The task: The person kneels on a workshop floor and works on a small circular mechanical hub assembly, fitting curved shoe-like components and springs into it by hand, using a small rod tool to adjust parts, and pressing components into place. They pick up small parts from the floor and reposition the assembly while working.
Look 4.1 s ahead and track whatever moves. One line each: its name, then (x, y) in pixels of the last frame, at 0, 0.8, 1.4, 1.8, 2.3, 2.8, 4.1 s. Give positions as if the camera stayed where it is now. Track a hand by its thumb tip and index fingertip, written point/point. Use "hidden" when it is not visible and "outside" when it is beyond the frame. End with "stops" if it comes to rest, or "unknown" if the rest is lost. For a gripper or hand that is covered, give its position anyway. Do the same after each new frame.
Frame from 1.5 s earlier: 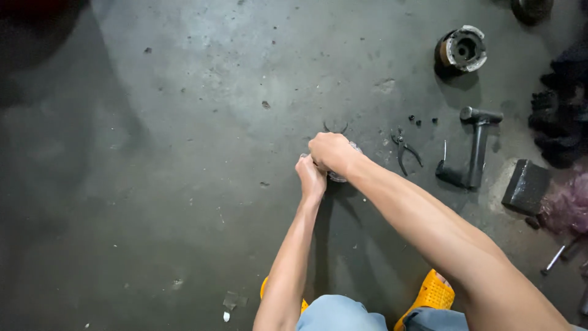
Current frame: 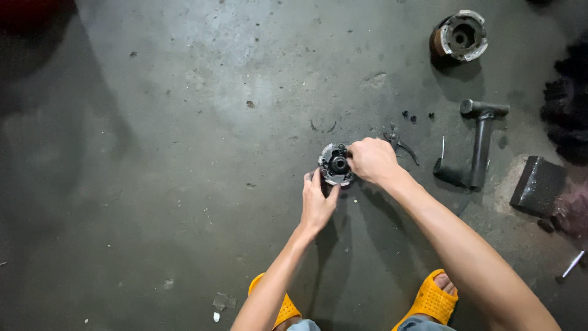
small round metal clutch hub assembly: (337, 165) (343, 170) (339, 180) (346, 176) (343, 162) (340, 167) (340, 168)
thin metal rod tool: hidden (336, 173) (349, 167) (358, 163) (370, 158) hidden hidden
left hand: (338, 183)/(320, 164) (329, 171)/(322, 159) (328, 172)/(323, 165) (332, 174)/(327, 164) (352, 183)/(325, 156) (332, 171)/(310, 148) (331, 169)/(321, 156)
right hand: (350, 159)/(355, 157) (345, 178)/(342, 174) (332, 173)/(333, 171) (346, 153)/(348, 148) (375, 161)/(378, 157) (357, 157)/(359, 156) (344, 173)/(344, 171)

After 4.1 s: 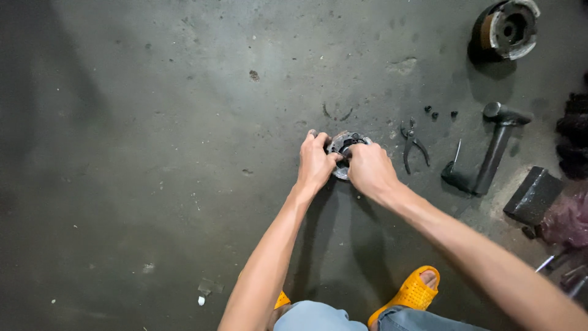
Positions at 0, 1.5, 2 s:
small round metal clutch hub assembly: (348, 154) (352, 138) (344, 140)
black-handled pliers: (413, 145) (411, 147) (391, 144)
left hand: (339, 155)/(329, 139) (364, 161)/(339, 116) (353, 163)/(336, 118)
right hand: (355, 161)/(353, 160) (417, 156)/(424, 143) (395, 144)/(388, 138)

